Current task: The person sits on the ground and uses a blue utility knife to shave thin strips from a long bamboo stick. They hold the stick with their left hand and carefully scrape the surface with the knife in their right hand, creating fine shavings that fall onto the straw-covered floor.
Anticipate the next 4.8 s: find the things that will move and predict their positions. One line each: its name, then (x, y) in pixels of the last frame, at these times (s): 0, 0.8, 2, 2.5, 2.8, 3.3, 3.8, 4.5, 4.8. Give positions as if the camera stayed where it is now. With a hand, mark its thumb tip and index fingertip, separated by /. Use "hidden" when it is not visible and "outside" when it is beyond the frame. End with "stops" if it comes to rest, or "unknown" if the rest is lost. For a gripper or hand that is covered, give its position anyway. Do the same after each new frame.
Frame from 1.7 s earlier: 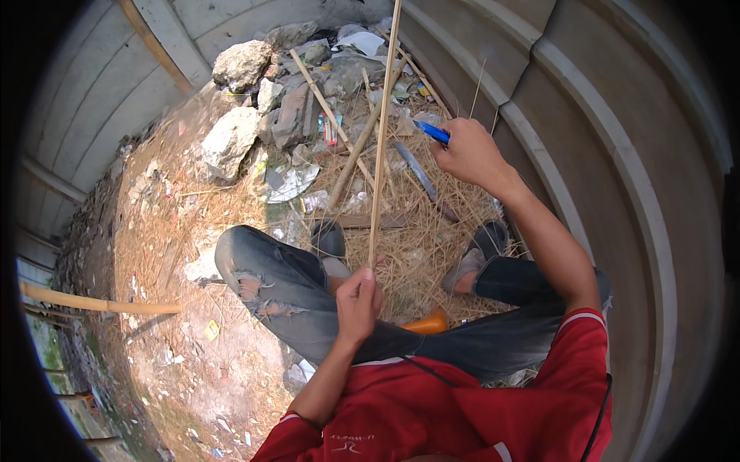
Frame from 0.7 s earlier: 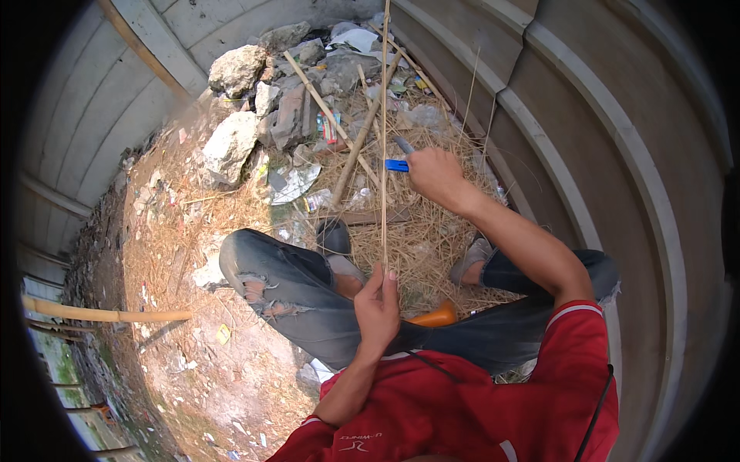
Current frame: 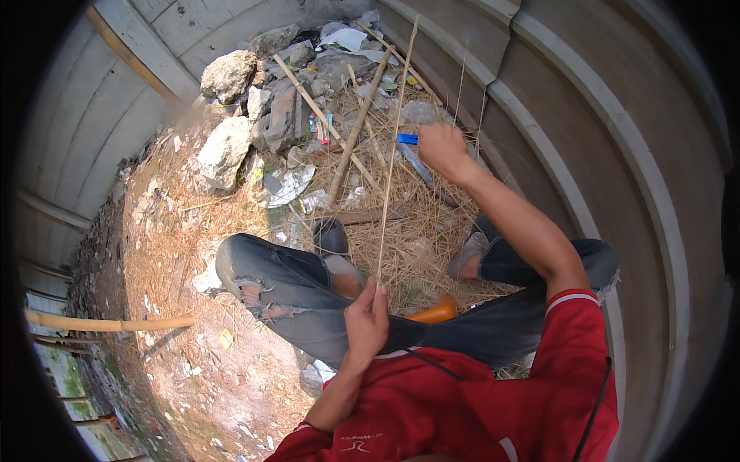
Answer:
long flat bamboo stick: (393, 152) (400, 147) (391, 186) (404, 181) (423, 193) (415, 198) (409, 203) (393, 199) (378, 170)
blue utility knife: (409, 139) (421, 89) (439, 99) (447, 65) (472, 70) (474, 70) (478, 68) (498, 55) (429, 123)
left hand: (383, 290)/(377, 277) (378, 303)/(372, 288) (354, 353)/(358, 340) (355, 351)/(360, 338) (351, 353)/(363, 344) (339, 358)/(350, 350) (316, 368)/(327, 362) (322, 367)/(335, 362) (341, 327)/(361, 332)
right hand: (424, 140)/(425, 143) (435, 97)/(436, 97) (437, 115)/(445, 110) (441, 70)/(442, 56) (465, 75)/(469, 74) (468, 70)/(475, 71) (467, 77)/(474, 84) (479, 52)/(486, 59) (408, 130)/(422, 136)

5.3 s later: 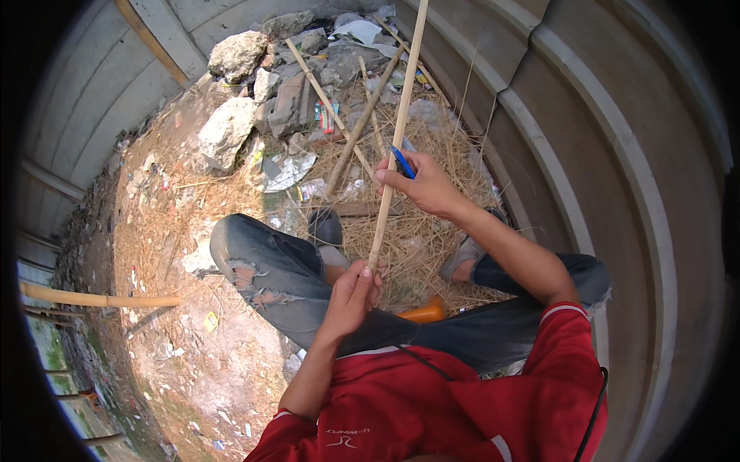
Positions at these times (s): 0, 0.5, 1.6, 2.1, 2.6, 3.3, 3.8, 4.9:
long flat bamboo stick: (399, 134) (354, 121) (368, 118) (389, 132) (359, 119) (410, 157) (429, 178) (393, 135)
blue utility knife: (405, 165) (377, 226) (380, 226) (400, 165) (374, 218) (422, 133) (488, 75) (389, 240)
left hand: (367, 268)/(383, 269) (362, 243)/(372, 242) (365, 242)/(369, 242) (375, 265)/(386, 267) (359, 236)/(371, 248) (381, 284)/(387, 299) (342, 338)/(349, 352) (376, 259)/(379, 280)
right hand: (378, 175)/(379, 173) (390, 233)/(392, 228) (398, 229)/(399, 227) (417, 176)/(421, 174) (392, 209)/(395, 208) (434, 140)/(435, 141) (489, 93)/(494, 91) (412, 232)/(413, 230)

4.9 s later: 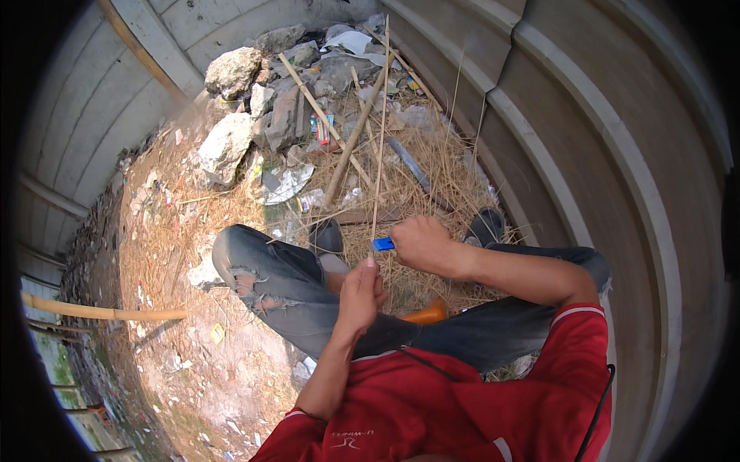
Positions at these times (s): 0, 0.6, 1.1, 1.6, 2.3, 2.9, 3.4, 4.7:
long flat bamboo stick: (382, 141) (385, 133) (399, 165) (380, 145) (412, 170) (381, 145) (370, 136) (430, 194)
blue utility knife: (385, 244) (388, 231) (415, 127) (392, 153) (499, 74) (393, 191) (384, 169) (494, 63)
left hand: (372, 262)/(376, 283) (371, 257)/(372, 274) (379, 295)/(383, 310) (364, 287)/(366, 301) (344, 343)/(344, 356) (365, 273)/(370, 286) (376, 262)/(371, 270) (349, 357)/(353, 367)
right hand: (407, 234)/(408, 233) (403, 232)/(405, 229) (423, 134)/(429, 132) (411, 160)/(412, 155) (490, 83)/(498, 88) (404, 194)/(411, 193) (401, 177)/(403, 179) (505, 65)/(506, 67)

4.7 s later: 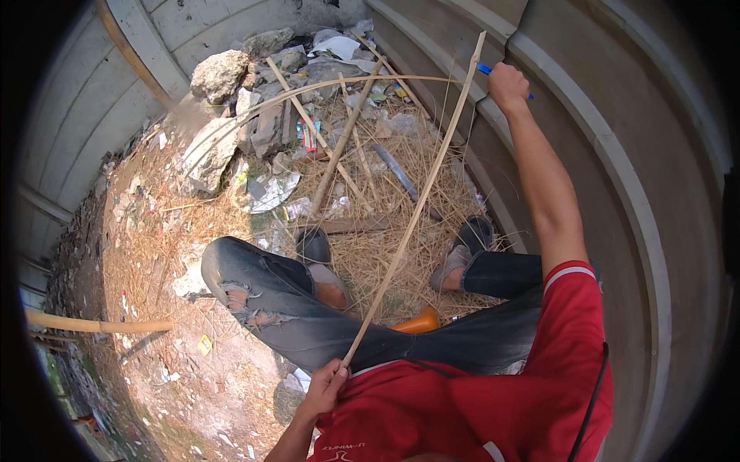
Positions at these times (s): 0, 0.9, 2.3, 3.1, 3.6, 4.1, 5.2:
long flat bamboo stick: (422, 202) (389, 189) (381, 184) (364, 160) (364, 135) (402, 180) (425, 238)
blue utility knife: (487, 70) (461, 55) (443, 127) (385, 195) (362, 231) (404, 178) (518, 128)
left hand: (345, 368)/(350, 377) (321, 359)/(331, 375) (328, 339)/(342, 356) (351, 270)/(366, 253) (348, 246)/(359, 234) (380, 285)/(383, 269) (329, 398)/(334, 383)
right hand: (498, 73)/(498, 75) (444, 61)/(455, 49) (416, 118)/(415, 125) (378, 210)/(385, 209) (377, 230)/(381, 226) (412, 193)/(412, 192) (517, 137)/(519, 136)

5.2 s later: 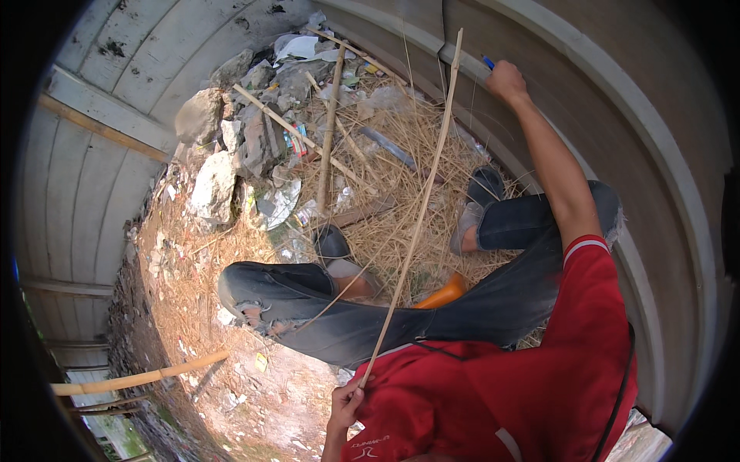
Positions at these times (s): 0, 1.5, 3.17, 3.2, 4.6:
long flat bamboo stick: (424, 208) (334, 218) (363, 228) (366, 225) (363, 230)
blue utility knife: (490, 65) (325, 195) (379, 157) (381, 159) (377, 148)
left hand: (363, 387)/(368, 371) (346, 267)/(322, 239) (355, 288)/(351, 263) (357, 289)/(353, 264) (359, 300)/(353, 279)
right hand: (491, 75)/(495, 73) (331, 199)/(340, 188) (394, 158)/(398, 158) (395, 157)/(398, 158) (383, 148)/(376, 137)

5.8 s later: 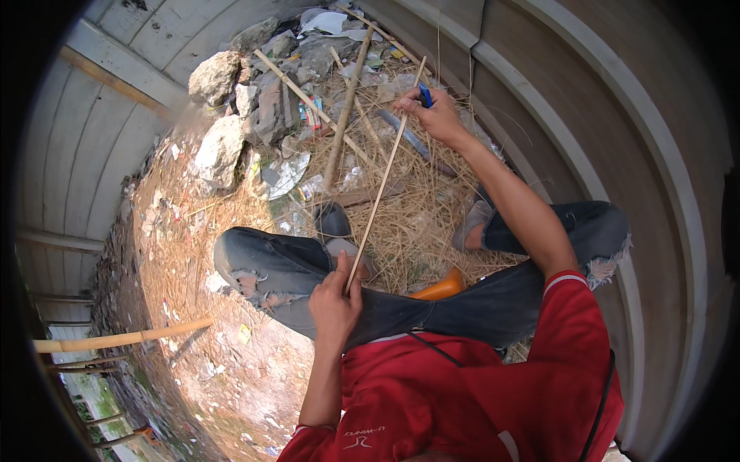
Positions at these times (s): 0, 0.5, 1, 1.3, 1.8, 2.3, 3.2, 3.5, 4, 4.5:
long flat bamboo stick: (371, 217) (345, 229) (233, 142) (248, 115) (235, 119) (274, 116) (282, 103) (267, 109) (255, 111) (233, 127)
blue utility knife: (425, 97) (427, 103) (422, 199) (429, 252) stops
machete: (416, 143) (416, 143) (416, 143) (405, 127) (401, 128) (423, 161) (357, 105) (320, 144) (309, 144) (296, 155)
left hand: (352, 275)/(345, 253) (330, 256)/(335, 235) (286, 145)/(289, 143) (317, 140)/(319, 139) (312, 143)/(315, 142) (321, 140)/(322, 139) (324, 133)/(327, 133) (317, 138)/(319, 136) (315, 139)/(319, 139) (303, 146)/(304, 147)
right hand: (402, 103)/(401, 107) (407, 103)/(405, 110) (410, 193)/(418, 188) (427, 178)/(431, 166) (430, 166)/(436, 156) (435, 173)/(441, 173) (397, 162)/(400, 159) (386, 194)/(384, 189) (380, 191)/(382, 183) (469, 102)/(493, 84)

